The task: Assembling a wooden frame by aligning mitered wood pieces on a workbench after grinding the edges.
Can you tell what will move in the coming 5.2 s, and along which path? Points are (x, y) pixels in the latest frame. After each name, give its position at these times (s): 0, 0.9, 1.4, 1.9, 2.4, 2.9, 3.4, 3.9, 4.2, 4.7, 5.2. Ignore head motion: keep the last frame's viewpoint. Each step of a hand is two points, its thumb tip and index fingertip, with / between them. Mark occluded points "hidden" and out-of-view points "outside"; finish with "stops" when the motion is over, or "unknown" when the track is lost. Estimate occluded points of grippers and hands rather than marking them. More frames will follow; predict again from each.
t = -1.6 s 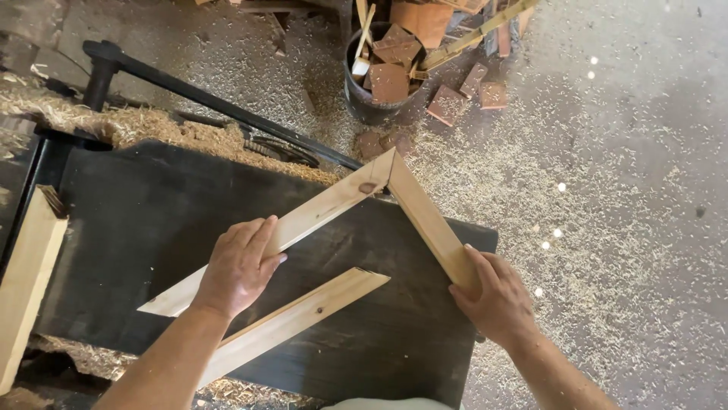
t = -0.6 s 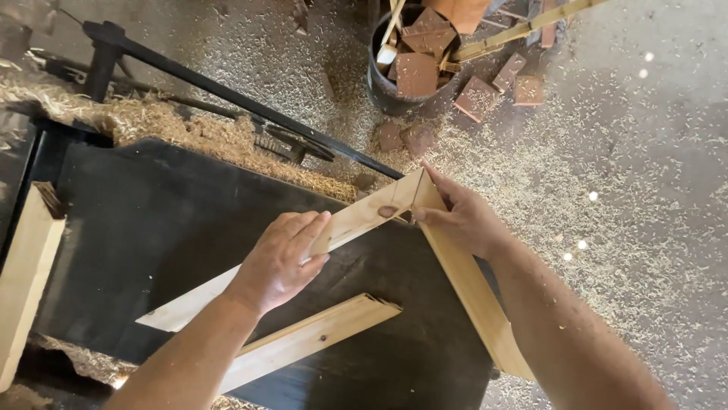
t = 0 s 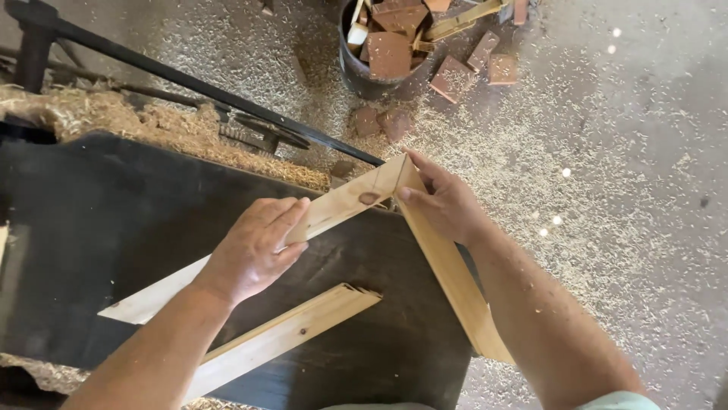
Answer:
long mitered wood piece with large knot: (259, 246) (267, 228) (267, 228) (269, 227) (273, 226) (279, 234) (273, 230) (278, 235) (276, 243) stops
left hand: (306, 244)/(307, 206) (312, 235)/(318, 199) (314, 236)/(318, 200) (311, 237)/(320, 196) (311, 239)/(322, 198) (314, 242)/(327, 196) (317, 236)/(326, 201) (320, 236)/(330, 201) (319, 241)/(326, 204) stops
right hand: (399, 193)/(408, 147) (414, 196)/(426, 156) (416, 197)/(426, 156) (414, 199)/(428, 152) (413, 201)/(421, 158) (417, 199)/(423, 160) (417, 200)/(425, 157) (417, 202)/(423, 157) stops

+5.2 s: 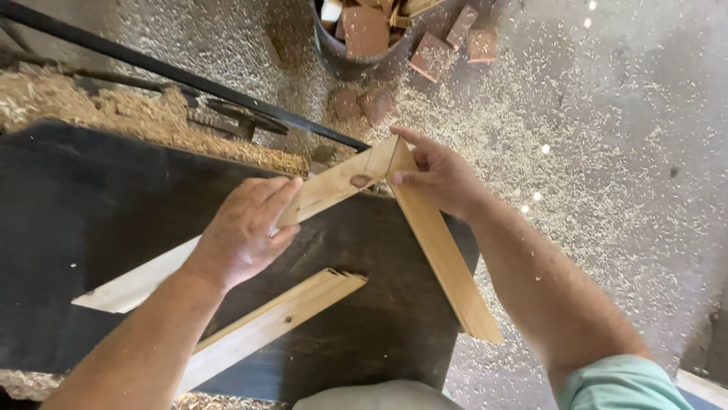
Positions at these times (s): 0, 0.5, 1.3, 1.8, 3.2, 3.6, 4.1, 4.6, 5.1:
left hand: (295, 228)/(299, 188) (294, 225)/(301, 184) (295, 229)/(301, 186) (296, 228)/(306, 194) (295, 226)/(308, 201) (298, 228)/(310, 201) (297, 230)/(305, 206) (329, 235)/(327, 181) (343, 204)/(349, 165)
right hand: (396, 183)/(398, 132) (396, 181)/(400, 130) (388, 158)/(390, 128) (406, 162)/(403, 132) (388, 156)/(387, 136) (391, 155)/(390, 134) (388, 154)/(388, 132) (385, 181)/(407, 127) (403, 242)/(423, 175)

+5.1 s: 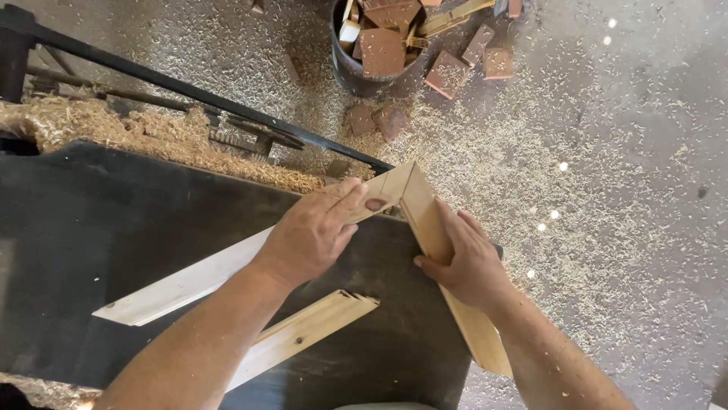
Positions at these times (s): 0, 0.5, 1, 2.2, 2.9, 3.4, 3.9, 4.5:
long mitered wood piece with small knot: (258, 356) (258, 356) (258, 356) (258, 356) outside outside outside outside
left hand: (358, 228)/(365, 190) (357, 226)/(367, 191) (358, 228)/(367, 192) (288, 397)/(280, 355) outside outside outside outside
right hand: (417, 266)/(439, 200) (419, 263)/(440, 198) (419, 263)/(440, 198) (543, 342)/(571, 292) outside outside outside/(526, 402) (528, 397)/(538, 381)

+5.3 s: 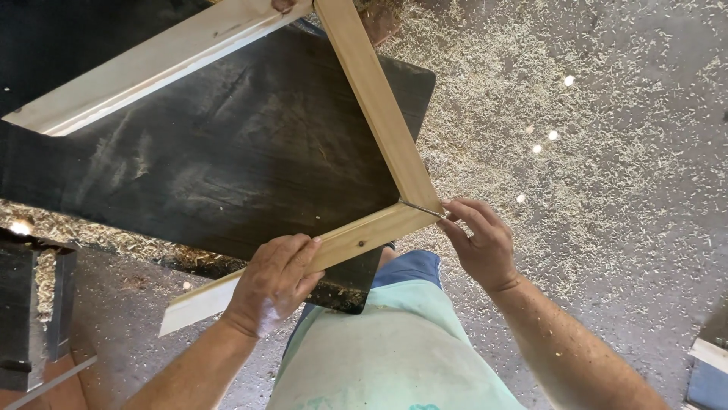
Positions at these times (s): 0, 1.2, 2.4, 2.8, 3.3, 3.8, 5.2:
left hand: (320, 273)/(320, 242) (322, 273)/(322, 242) (322, 273)/(323, 241) (321, 273)/(323, 242) (323, 274)/(323, 239) (331, 284)/(319, 247) (395, 283)/(367, 262)
right hand: (440, 218)/(441, 203) (443, 215)/(443, 210) (446, 215)/(445, 213) (444, 214)/(445, 212) (442, 217)/(443, 209) (455, 212)/(455, 198) (495, 125)/(482, 110)

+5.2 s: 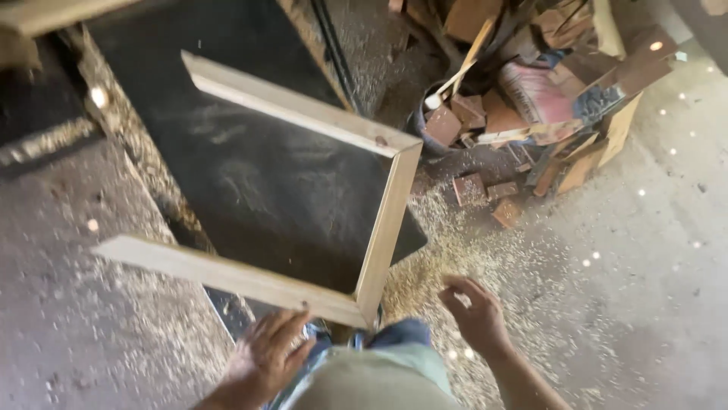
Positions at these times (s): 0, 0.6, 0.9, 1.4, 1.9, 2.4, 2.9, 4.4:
long mitered wood piece with small knot: (233, 277) (233, 277) (233, 277) (233, 277) (252, 283) (260, 280) (257, 284) (248, 277)
left hand: (314, 339)/(311, 309) (325, 331)/(296, 319) (348, 349)/(325, 343) (339, 340)/(330, 329) (343, 333)/(338, 324) (341, 325)/(336, 314) (342, 323)/(343, 307) (344, 323)/(350, 311)
right hand: (442, 292)/(441, 279) (463, 178)/(455, 164) (420, 220)/(407, 204) (386, 271)/(360, 264) (383, 318)/(339, 310) (381, 318)/(332, 310) (381, 324)/(335, 313) (374, 335)/(338, 337)

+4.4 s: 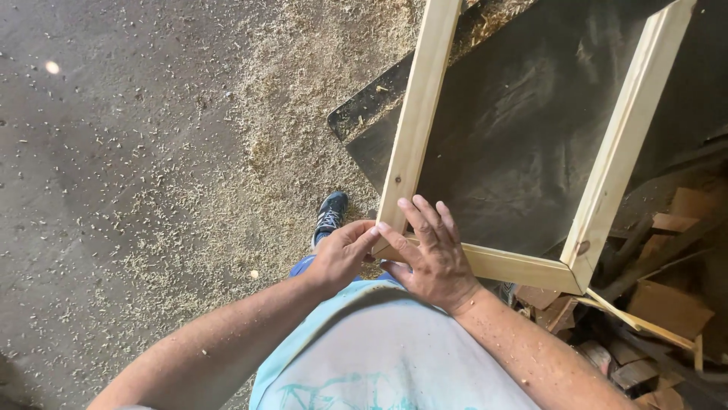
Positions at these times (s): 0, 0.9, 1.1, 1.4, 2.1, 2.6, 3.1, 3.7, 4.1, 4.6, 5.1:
left hand: (383, 226)/(388, 228) (378, 237)/(386, 233) (378, 237)/(387, 233) (380, 238)/(388, 232) (386, 243)/(384, 222) (392, 273)/(380, 210) (403, 274)/(397, 217) (396, 267)/(415, 228) (387, 268)/(413, 229) stops
right hand: (378, 265)/(379, 226) (372, 257)/(368, 227) (372, 256)/(367, 227) (372, 254)/(368, 229) (379, 265)/(383, 227) (592, 282)/(639, 257) (585, 299)/(614, 279) (612, 294)/(617, 280) (601, 300)/(614, 279) (590, 302)/(594, 264) (591, 299)/(588, 269)

